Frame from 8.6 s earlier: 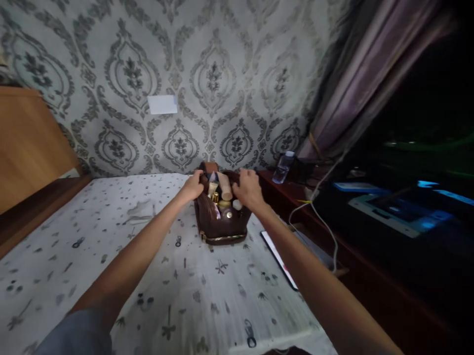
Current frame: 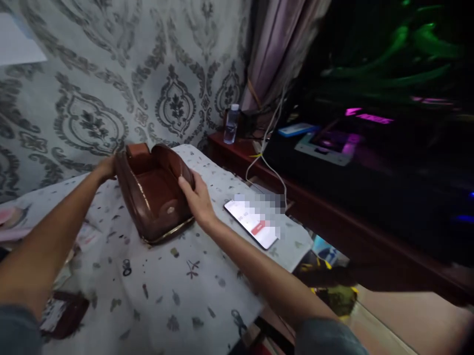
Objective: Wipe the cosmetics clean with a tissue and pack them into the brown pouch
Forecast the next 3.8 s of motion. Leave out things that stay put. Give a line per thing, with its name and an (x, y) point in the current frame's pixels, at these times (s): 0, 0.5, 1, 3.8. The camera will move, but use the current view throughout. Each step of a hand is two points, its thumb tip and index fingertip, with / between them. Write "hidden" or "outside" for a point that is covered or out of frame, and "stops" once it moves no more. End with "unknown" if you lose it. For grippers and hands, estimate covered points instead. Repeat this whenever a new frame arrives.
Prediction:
brown leather pouch: (156, 192) (153, 196) (164, 194) (166, 190)
right hand: (179, 176)/(182, 169) (182, 191)/(179, 193) (188, 183)/(186, 182) unknown

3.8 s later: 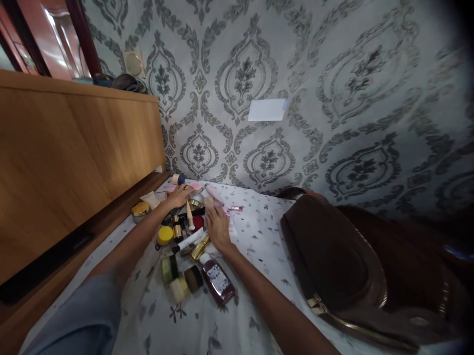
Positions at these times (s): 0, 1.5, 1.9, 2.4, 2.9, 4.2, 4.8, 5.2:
white tissue: hidden hidden hidden hidden hidden hidden (152, 273) (195, 301)
red jar with metallic lid: hidden (184, 196) (184, 196) (184, 196) (184, 196) hidden (235, 255) (283, 315)
dark red bottle with label: (218, 280) (219, 261) (223, 269) (227, 275) (229, 272) (219, 268) stops
left hand: (188, 197)/(196, 192) (161, 211)/(164, 208) (186, 233)/(186, 236) (187, 213)/(190, 215) (185, 298)/(181, 292) (148, 259)/(156, 254) (202, 317)/(214, 298) (233, 291)/(236, 278)

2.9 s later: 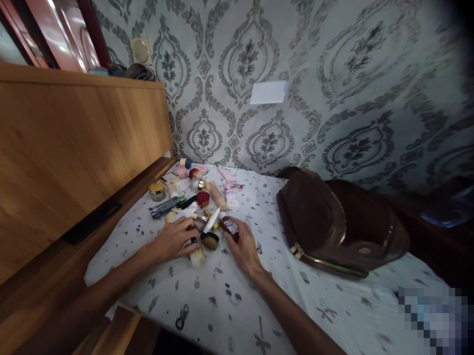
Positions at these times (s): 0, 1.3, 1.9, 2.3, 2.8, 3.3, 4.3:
white tissue: hidden hidden (173, 226) (205, 242) (259, 268) (259, 260) (259, 246)
red jar with metallic lid: (194, 174) hidden (235, 213) (267, 246) (273, 260) (265, 258) (274, 254)
left hand: (198, 242)/(194, 240) (169, 216)/(175, 213) (210, 253)/(219, 243) (232, 223)/(234, 220) (276, 245)/(276, 245) unknown

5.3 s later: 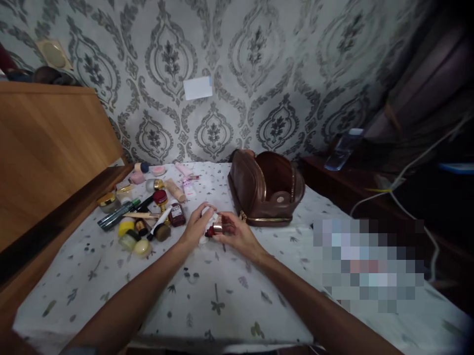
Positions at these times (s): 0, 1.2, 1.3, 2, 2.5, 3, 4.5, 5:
white tissue: (207, 224) (208, 234) (205, 236) (204, 232) (207, 238) (213, 234) (203, 234) (204, 234)
red jar with metallic lid: (216, 226) (217, 229) (216, 230) (215, 229) (222, 221) (225, 218) (222, 229) (219, 230)
left hand: (215, 207)/(215, 211) (218, 210)/(216, 219) (218, 211)/(218, 217) (210, 208)/(209, 214) (214, 205)/(225, 218) (223, 218)/(224, 217) (216, 212)/(216, 222) (214, 210)/(210, 219)
right hand: (213, 236)/(215, 216) (217, 240)/(217, 215) (216, 241)/(216, 215) (213, 239)/(214, 217) (219, 234)/(223, 211) (221, 229)/(225, 211) (213, 242)/(218, 213) (210, 250)/(215, 221)

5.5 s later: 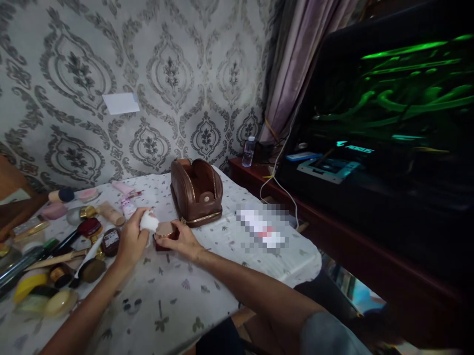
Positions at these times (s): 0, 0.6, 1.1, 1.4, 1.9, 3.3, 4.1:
brown leather pouch: (196, 191) (196, 191) (202, 201) (202, 203) (199, 201) stops
white tissue: (149, 223) (210, 201) (213, 213) (188, 183) (153, 226) (160, 249) (138, 255)
red jar with metallic lid: (164, 236) (165, 247) (162, 248) (160, 248) (159, 245) (168, 241) (154, 246)
left hand: (150, 224)/(156, 213) (195, 198)/(201, 192) (195, 205)/(207, 203) (194, 181)/(186, 186) (163, 217)/(164, 221) (163, 246)/(169, 229) (140, 229)/(150, 222)
right hand: (153, 245)/(162, 232) (150, 265)/(156, 247) unknown

